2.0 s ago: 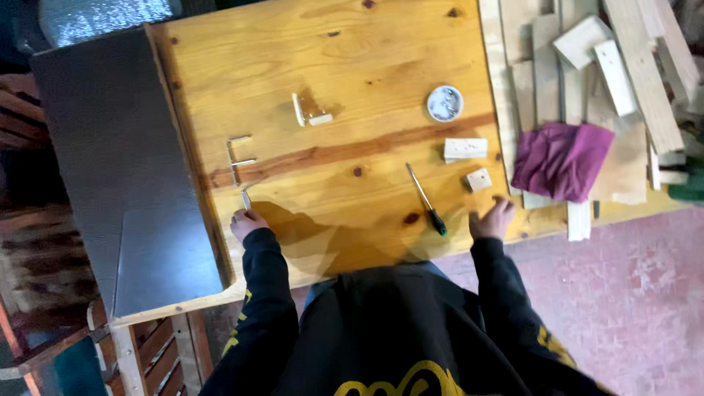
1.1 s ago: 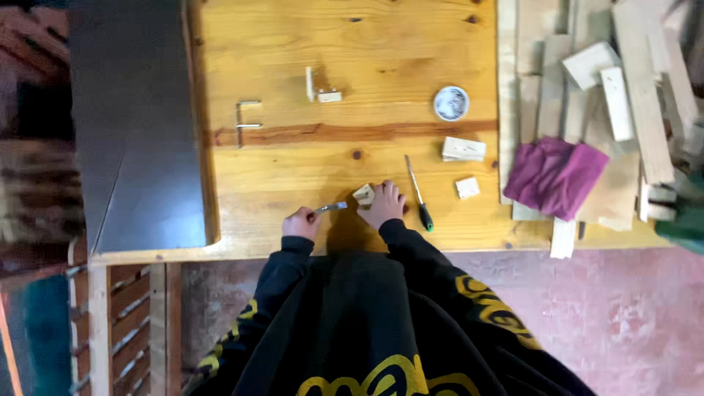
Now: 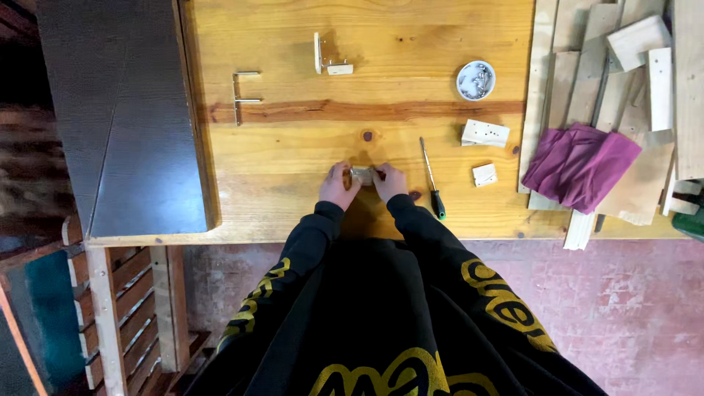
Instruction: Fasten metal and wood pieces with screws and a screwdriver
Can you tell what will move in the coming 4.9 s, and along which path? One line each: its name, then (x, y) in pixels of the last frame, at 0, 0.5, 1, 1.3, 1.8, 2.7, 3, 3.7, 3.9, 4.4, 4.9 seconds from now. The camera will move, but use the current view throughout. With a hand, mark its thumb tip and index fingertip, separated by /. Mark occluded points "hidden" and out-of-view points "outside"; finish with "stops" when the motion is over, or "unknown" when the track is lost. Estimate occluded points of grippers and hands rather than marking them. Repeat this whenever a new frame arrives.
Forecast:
left hand: (355, 178)/(348, 170) (354, 175)/(357, 164) (355, 175)/(354, 168) (353, 175)/(351, 169) (351, 178)/(349, 172) (352, 177)/(352, 170) (351, 176)/(352, 169) (355, 175)/(353, 169) (357, 182)/(343, 184) (351, 188)/(358, 171) (350, 182)/(358, 170)

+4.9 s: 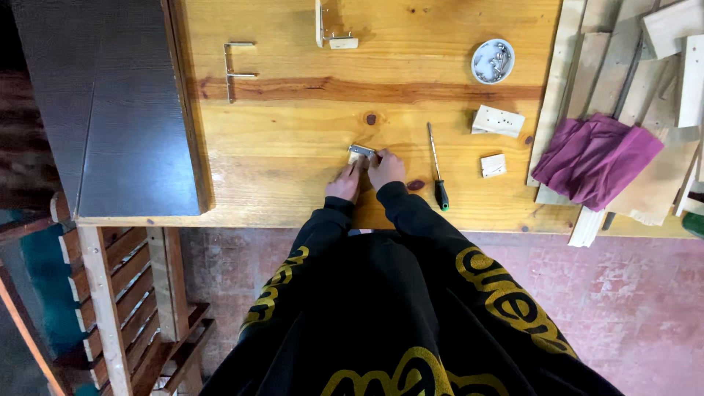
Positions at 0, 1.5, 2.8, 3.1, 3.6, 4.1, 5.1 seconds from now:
left hand: (352, 170)/(361, 157) (368, 169)/(362, 154) (367, 169)/(365, 165) (365, 167)/(364, 163) (363, 162)/(364, 160) (359, 163)/(361, 163) (370, 151)/(367, 148)
right hand: (373, 157)/(376, 157) (501, 56)/(495, 51) (376, 153)/(377, 149) (376, 151)/(375, 147) (376, 150)/(371, 144) (372, 151)/(371, 151) (367, 150)/(372, 150)

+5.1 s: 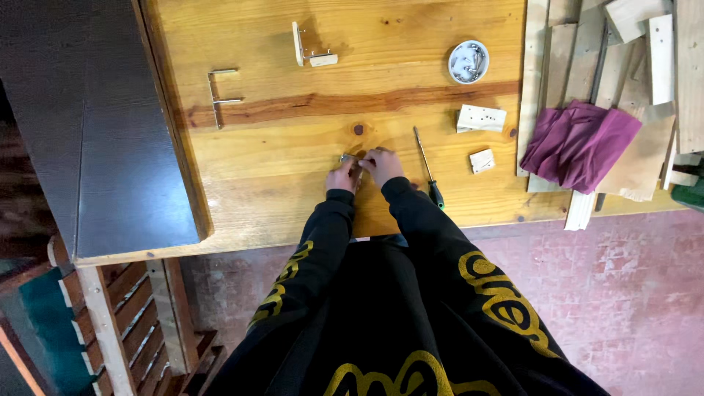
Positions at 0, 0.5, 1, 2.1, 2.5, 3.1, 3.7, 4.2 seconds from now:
screwdriver with black and green handle: (428, 173) (433, 174) (402, 183) (379, 168) (382, 159) (379, 160) (370, 166) (373, 169)
right hand: (360, 163)/(365, 162) (426, 192)/(444, 188) (409, 194)/(413, 186) (389, 176)/(389, 179) (395, 173)/(386, 147) (399, 194)/(383, 152) (368, 177)/(374, 165) (379, 176)/(389, 177)

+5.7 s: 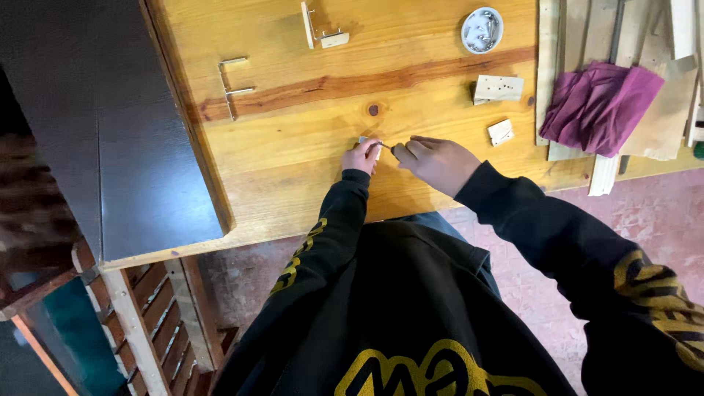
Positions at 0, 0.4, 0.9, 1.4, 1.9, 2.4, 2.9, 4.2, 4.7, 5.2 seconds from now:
screwdriver with black and green handle: (393, 150) (397, 144) (398, 147) (393, 151) (395, 141) (398, 144) (417, 148) (448, 156) stops
left hand: (379, 147)/(380, 143) (380, 146)/(383, 142) (379, 147)/(381, 143) (382, 145)/(383, 143) (381, 146)/(384, 142) (382, 147)/(384, 142) (383, 143)/(383, 136) (388, 198)/(381, 189) (378, 195)/(370, 186) (371, 173)/(368, 165)
right hand: (404, 154)/(405, 155) (421, 176)/(405, 135) (408, 155)/(410, 152) (397, 169)/(402, 163) (418, 156)/(407, 151) (423, 156)/(413, 151) (430, 160)/(445, 156) (495, 32)/(489, 29) (486, 20)/(489, 27) (417, 116)/(415, 112)

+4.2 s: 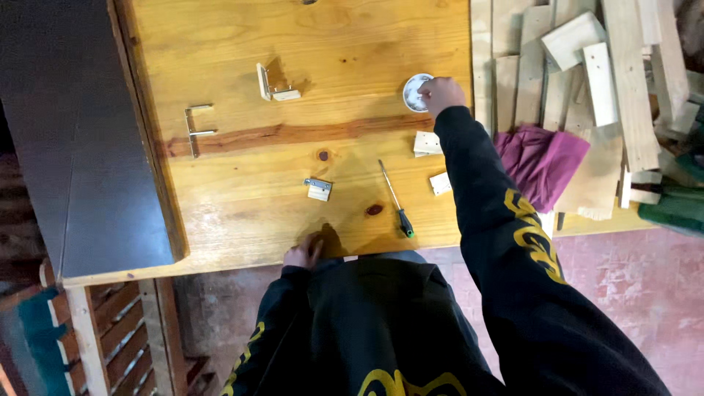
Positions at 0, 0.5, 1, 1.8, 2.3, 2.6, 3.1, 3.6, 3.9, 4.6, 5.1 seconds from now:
screwdriver with black and green handle: (397, 204) (397, 204) (397, 204) (397, 204) (397, 204) (397, 204) (397, 204) (397, 204) (397, 204) (350, 210) (338, 208)
small metal screw: hidden hidden (340, 164) (304, 185) (299, 187) (299, 185) (304, 190) (310, 189) (308, 189) (312, 187) (303, 191)
left hand: (325, 240)/(321, 230) (315, 237)/(310, 227) (309, 216)/(309, 208) (293, 197)/(290, 190) (305, 209)/(304, 204) (303, 208)/(307, 201) (305, 201)/(300, 197) (308, 195)/(308, 187) (310, 193)/(309, 191) (316, 191)/(313, 186) (313, 190)/(313, 186)
right hand: (425, 95)/(420, 91) (418, 84)/(421, 90) (344, 166)/(342, 162) (306, 188)/(306, 185) (300, 188)/(304, 187) (298, 188)/(302, 187) (304, 192)/(308, 190) (306, 193)/(315, 190) (348, 200)/(364, 188) (348, 225)/(352, 218) (335, 218)/(332, 216)

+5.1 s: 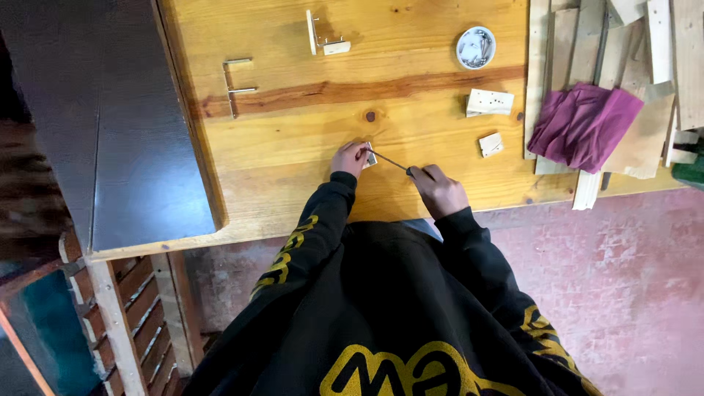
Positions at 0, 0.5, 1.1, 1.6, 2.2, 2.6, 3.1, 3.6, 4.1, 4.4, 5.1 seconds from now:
screwdriver with black and green handle: (403, 167) (401, 165) (381, 149) (376, 150) (373, 155) (376, 152) (374, 149) (367, 155) (369, 144) (363, 153) (372, 146)
right hand: (414, 175)/(411, 173) (414, 169)/(413, 165) (395, 183)/(392, 155) (390, 157)/(389, 152) (391, 156)/(395, 163) (395, 162)/(390, 148) (380, 155)/(393, 147) (382, 166)/(384, 162) (381, 148)/(384, 142) (383, 163)/(380, 160) (401, 168)/(391, 152)

